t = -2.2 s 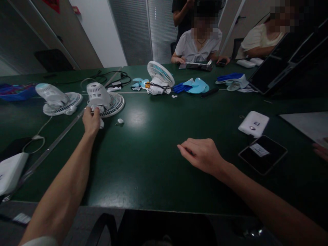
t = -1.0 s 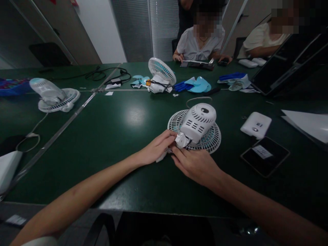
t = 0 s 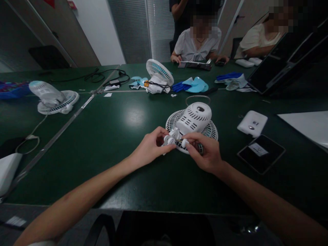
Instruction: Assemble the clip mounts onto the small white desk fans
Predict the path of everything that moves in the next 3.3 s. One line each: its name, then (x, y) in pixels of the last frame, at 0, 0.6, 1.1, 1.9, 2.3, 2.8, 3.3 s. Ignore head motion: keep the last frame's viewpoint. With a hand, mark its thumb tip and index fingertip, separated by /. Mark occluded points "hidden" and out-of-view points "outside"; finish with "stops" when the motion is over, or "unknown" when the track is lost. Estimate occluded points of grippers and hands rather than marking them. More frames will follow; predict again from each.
white plastic clip mount: (169, 141) (170, 135) (171, 135) (175, 139) stops
white knob screw: (184, 143) (179, 141) (178, 140) (181, 138) stops
left hand: (175, 147)/(170, 138) (171, 138)/(171, 132) (170, 137)/(171, 132) (175, 145)/(177, 135) stops
right hand: (188, 145)/(185, 141) (184, 145)/(180, 138) (184, 144)/(178, 136) (186, 143)/(182, 132) (187, 144)/(179, 135) (188, 145)/(180, 136) (188, 146)/(182, 143)

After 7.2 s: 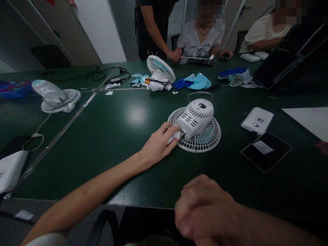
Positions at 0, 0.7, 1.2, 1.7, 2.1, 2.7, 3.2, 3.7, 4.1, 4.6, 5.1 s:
small white desk fan: (195, 122) (113, 99) (99, 98) (99, 98) (115, 97) (183, 115) (188, 117) stops
white plastic clip mount: (174, 137) (95, 106) (90, 107) (84, 108) (111, 106) (170, 132) (168, 138) (170, 133) (170, 134) (172, 131) (175, 133)
white knob screw: hidden hidden hidden hidden hidden hidden hidden (177, 152) (187, 132) stops
left hand: (177, 139)/(181, 131) (101, 107)/(95, 101) (89, 107)/(84, 99) (89, 107)/(90, 107) (115, 107)/(112, 108) (173, 131)/(171, 134) (168, 137)/(172, 126) (175, 137)/(168, 127) (179, 138)/(169, 129) (174, 131)/(173, 123) (173, 133)/(176, 126)
right hand: (188, 229)/(168, 232) (189, 143)/(177, 131) (189, 143)/(178, 131) (189, 143)/(179, 131) (188, 143)/(178, 131) (177, 151)/(171, 143) (169, 158)/(168, 148) (179, 157)/(179, 151) (186, 138)/(190, 130) (185, 136)/(188, 131) (185, 136)/(187, 133)

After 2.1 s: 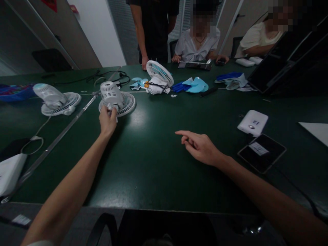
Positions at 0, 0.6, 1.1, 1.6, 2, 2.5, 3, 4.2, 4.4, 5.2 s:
small white desk fan: (115, 100) (182, 118) (186, 120) stops
white plastic clip mount: (111, 109) (169, 134) (167, 140) (170, 135) (170, 136) (171, 133) (174, 135) stops
white knob screw: hidden hidden hidden (176, 153) (185, 134) (184, 132) (184, 133) stops
left hand: (115, 109)/(112, 111) (172, 133)/(170, 136) (167, 140)/(171, 128) (174, 139)/(167, 129) (178, 140)/(169, 131) (173, 134)/(172, 126) (172, 135)/(175, 129) (179, 143)/(176, 130) stops
right hand: (187, 145)/(177, 133) (176, 153)/(170, 146) (168, 160)/(167, 150) (178, 158)/(178, 153) (185, 140)/(189, 132) (184, 138)/(186, 133) (184, 138)/(186, 136) (189, 139)/(184, 137) (190, 138)/(184, 134) (188, 139)/(185, 133)

